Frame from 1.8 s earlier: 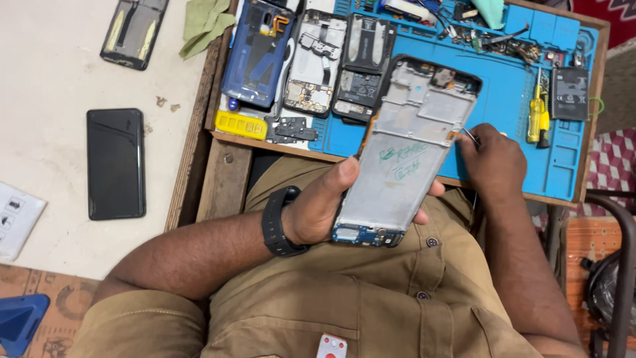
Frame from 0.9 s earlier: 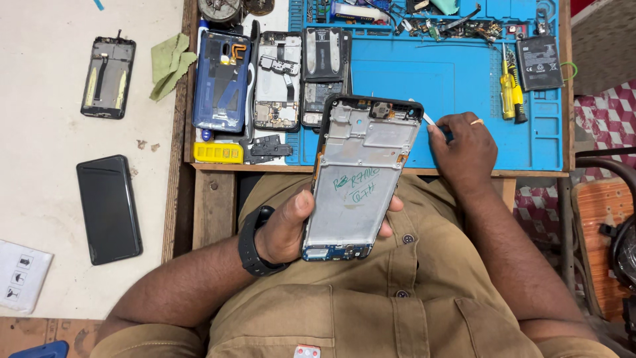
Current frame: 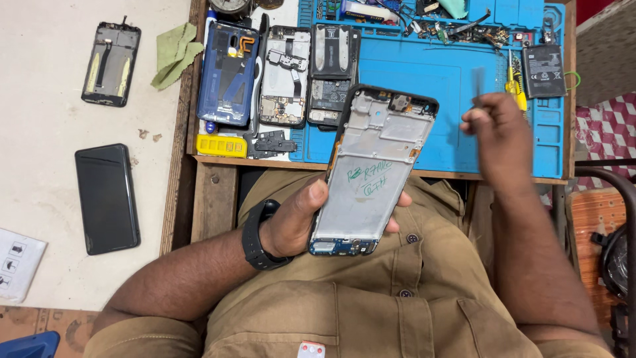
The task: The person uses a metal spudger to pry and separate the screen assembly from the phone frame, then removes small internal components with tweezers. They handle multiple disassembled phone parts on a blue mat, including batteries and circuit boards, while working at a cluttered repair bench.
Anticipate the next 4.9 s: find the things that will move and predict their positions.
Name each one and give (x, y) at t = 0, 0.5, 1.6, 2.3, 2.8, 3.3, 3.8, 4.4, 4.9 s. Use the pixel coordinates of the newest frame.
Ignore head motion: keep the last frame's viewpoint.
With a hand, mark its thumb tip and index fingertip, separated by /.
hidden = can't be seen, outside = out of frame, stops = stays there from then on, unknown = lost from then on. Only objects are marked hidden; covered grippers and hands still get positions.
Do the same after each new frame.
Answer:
silver phone frame with green writing: (374, 171) (398, 154) (380, 181) (377, 175) (376, 174) (379, 177) (375, 177) (370, 182) (360, 182)
metal tweezers: (478, 99) (578, 138) (468, 199) (464, 180) (471, 190) (475, 187) (473, 181) (493, 153) (498, 160)
small rectangular earpiece speaker: (399, 102) hidden (410, 115) (407, 112) (410, 112) (415, 117) (407, 115) (398, 120) (366, 122)
left hand: (315, 181)/(392, 168) (372, 234)/(380, 148) (336, 182)/(399, 183) (335, 181)/(394, 180) (334, 178)/(395, 179) (337, 183)/(395, 182) (336, 185)/(391, 177) (332, 179)/(388, 179) (319, 189)/(382, 179)
right hand: (474, 111)/(478, 102) (592, 142)/(616, 130) (443, 186)/(476, 200) (441, 168)/(458, 170) (451, 183)/(469, 182) (449, 175)/(467, 176) (447, 170)/(464, 165) (474, 144)/(484, 142) (486, 164)/(489, 150)

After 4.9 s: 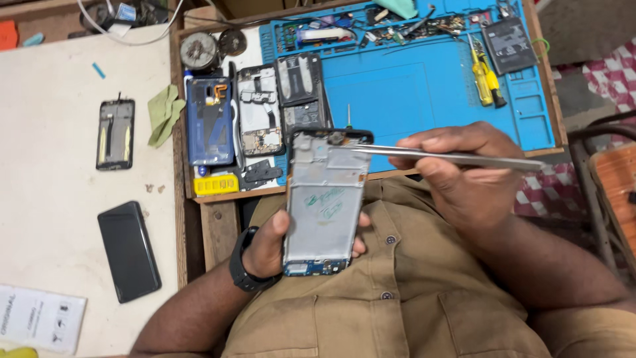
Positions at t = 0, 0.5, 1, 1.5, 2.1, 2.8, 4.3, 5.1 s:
silver phone frame with green writing: (325, 200) (324, 205) (329, 198) (327, 200) (301, 164) stops
metal tweezers: (442, 156) (435, 157) (434, 172) (435, 173) (435, 112) (423, 150) (421, 158) (455, 49)
small rectangular earpiece speaker: (337, 139) (321, 153) (334, 159) (350, 159) (367, 159) (367, 159) (370, 154) hidden
left hand: (278, 215)/(354, 191) (288, 229)/(346, 190) (299, 233)/(345, 182) (293, 218)/(346, 188) (271, 155)/(322, 148) (270, 162)/(323, 150) stops
right hand: (430, 163)/(433, 148) (425, 162)/(428, 148) (421, 176)/(428, 165) (415, 182)/(424, 172) (427, 113)/(435, 105) (410, 161)/(408, 150) (403, 159)/(409, 158) (416, 38)/(417, 46)

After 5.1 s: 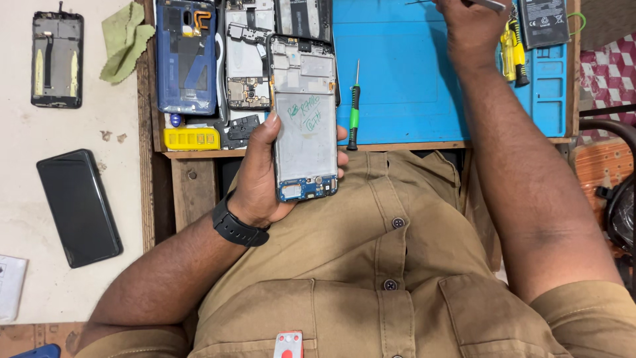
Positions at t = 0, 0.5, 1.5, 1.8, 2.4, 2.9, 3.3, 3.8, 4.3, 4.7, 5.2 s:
silver phone frame with green writing: (304, 117) (303, 119) (332, 133) (326, 132) (296, 108) (277, 107) (279, 114) (280, 110) (282, 110) (290, 115) (319, 118)
metal tweezers: (481, 2) (492, 4) (449, 152) (444, 157) (427, 200) (411, 206) (407, 202) (412, 191) (415, 191) (410, 187) (411, 161)
small round vibration motor: (318, 180) (316, 182) (328, 201) (329, 199) (321, 187) (307, 185) (305, 187) (309, 183) (319, 185) (321, 187) (331, 186)
left hand: (268, 113)/(326, 105) (267, 115)/(327, 105) (273, 133)/(359, 121) (269, 125)/(353, 113) (233, 124)/(329, 94) (227, 161)/(311, 93) (231, 172)/(303, 92) (231, 161)/(312, 103) (224, 138)/(317, 102) (232, 132)/(321, 107) (275, 111)/(340, 107)
right hand: outside outside (423, 159)/(436, 141) (424, 164)/(429, 147) (400, 198)/(404, 182) (382, 204)/(388, 189) (380, 203)/(384, 182) (383, 199)/(385, 175) (387, 202)/(385, 183) (385, 199)/(379, 183) (388, 167)/(384, 166)

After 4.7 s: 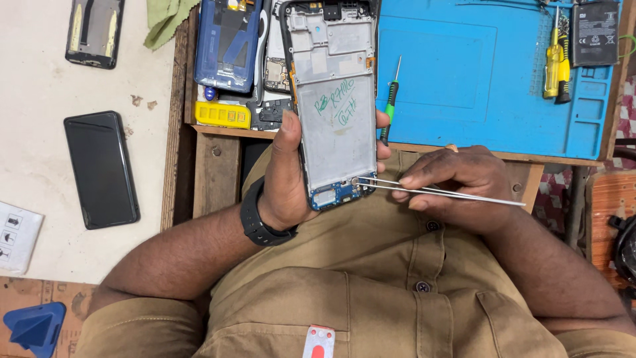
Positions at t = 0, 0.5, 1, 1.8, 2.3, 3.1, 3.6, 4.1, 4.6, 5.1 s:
silver phone frame with green writing: (335, 104) (357, 112) (350, 112) (323, 106) (325, 110) (328, 123) (325, 110) (350, 50) (343, 49) (327, 52)
metal tweezers: (440, 193) (439, 167) (432, 160) (446, 205) (433, 208) (442, 197) (443, 181) (460, 101) (479, 89) (505, 49)
small round vibration motor: (356, 182) (359, 182) (351, 174) (374, 161) (375, 150) (377, 151) (376, 142) (394, 90) (412, 74) (447, 28)
left hand: (276, 113)/(364, 101) (316, 97)/(378, 103) (312, 94)/(373, 99) (326, 154)/(345, 88) (351, 170)/(331, 75) (360, 187)/(333, 90) (352, 159)/(326, 71) (358, 57)/(353, 27) (341, 52)/(352, 24) (303, 59)/(350, 25)
right hand: (412, 202)/(408, 186) (415, 170)/(410, 168) (413, 162)/(406, 160) (406, 192)/(418, 182) (398, 191)/(410, 183) (400, 177)/(412, 175) (399, 164)/(414, 161) (429, 91)/(432, 92) (446, 79)/(450, 78) (481, 34)/(484, 38)

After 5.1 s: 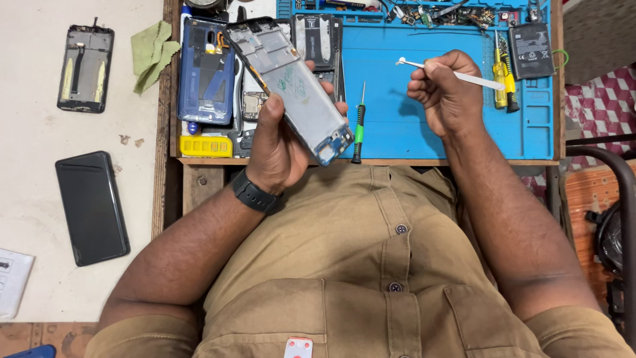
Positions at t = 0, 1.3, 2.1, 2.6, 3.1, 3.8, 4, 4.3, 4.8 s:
silver phone frame with green writing: (292, 89) (294, 110) (310, 98) (288, 98) (307, 90) (293, 79) (290, 74) (299, 78) (303, 78)
metal tweezers: (453, 75) (416, 41) (442, 69) (478, 120) (448, 194) (434, 26) (431, 23) (429, 18) (439, 42)
small round vibration motor: (401, 61) (398, 14) (409, 40) (410, 79) (377, 162) hidden hidden hidden hidden
left hand: (270, 97)/(312, 65) (241, 102)/(330, 81) (259, 93)/(337, 80) (221, 123)/(336, 80) (235, 120)/(346, 89) (248, 85)/(319, 62) (245, 89)/(320, 64) (253, 86)/(329, 68) (259, 87)/(328, 68)
right hand: (431, 64)/(434, 66) (402, 32)/(407, 27) (418, 57)/(423, 52) (447, 107)/(455, 98) (420, 188)/(422, 166) (419, 22)/(420, 8) (419, 19)/(418, 7) (435, 14)/(435, 10) (419, 33)/(426, 20)

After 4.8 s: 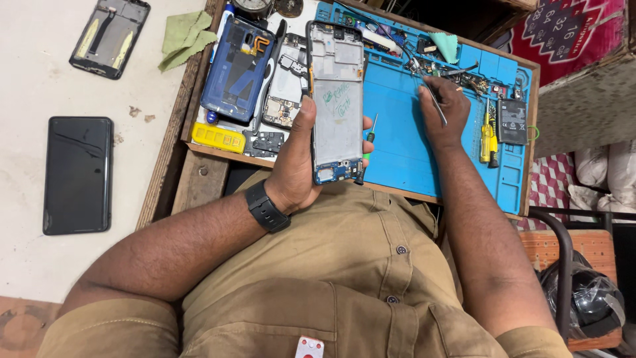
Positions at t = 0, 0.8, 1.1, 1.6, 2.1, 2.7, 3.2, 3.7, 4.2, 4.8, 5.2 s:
silver phone frame with green writing: (337, 103) (337, 107) (335, 109) (354, 110) (361, 116) (355, 115) (349, 113) (348, 113) (338, 117) (335, 117) (341, 114)
metal tweezers: (434, 101) (437, 98) (446, 99) (506, 168) (470, 234) (448, 255) (431, 251) (429, 251) (419, 240) (428, 241) (425, 236)
left hand: (300, 102)/(357, 100) (302, 102)/(356, 104) (300, 104)/(356, 105) (296, 108)/(381, 112) (298, 112)/(387, 119) (294, 111)/(382, 119) (294, 113)/(377, 114) (295, 111)/(376, 112) (290, 111)/(368, 110) (288, 113)/(363, 109) (291, 114)/(369, 113)
right hand: (420, 90)/(426, 81) (426, 88)/(431, 83) (434, 86)/(438, 80) (493, 161)/(499, 147) (451, 235)/(448, 215) (413, 251)/(424, 232) (394, 238)/(407, 226) (396, 241)/(406, 226) (386, 225)/(399, 215) (395, 228)/(409, 217) (392, 220)/(403, 212)

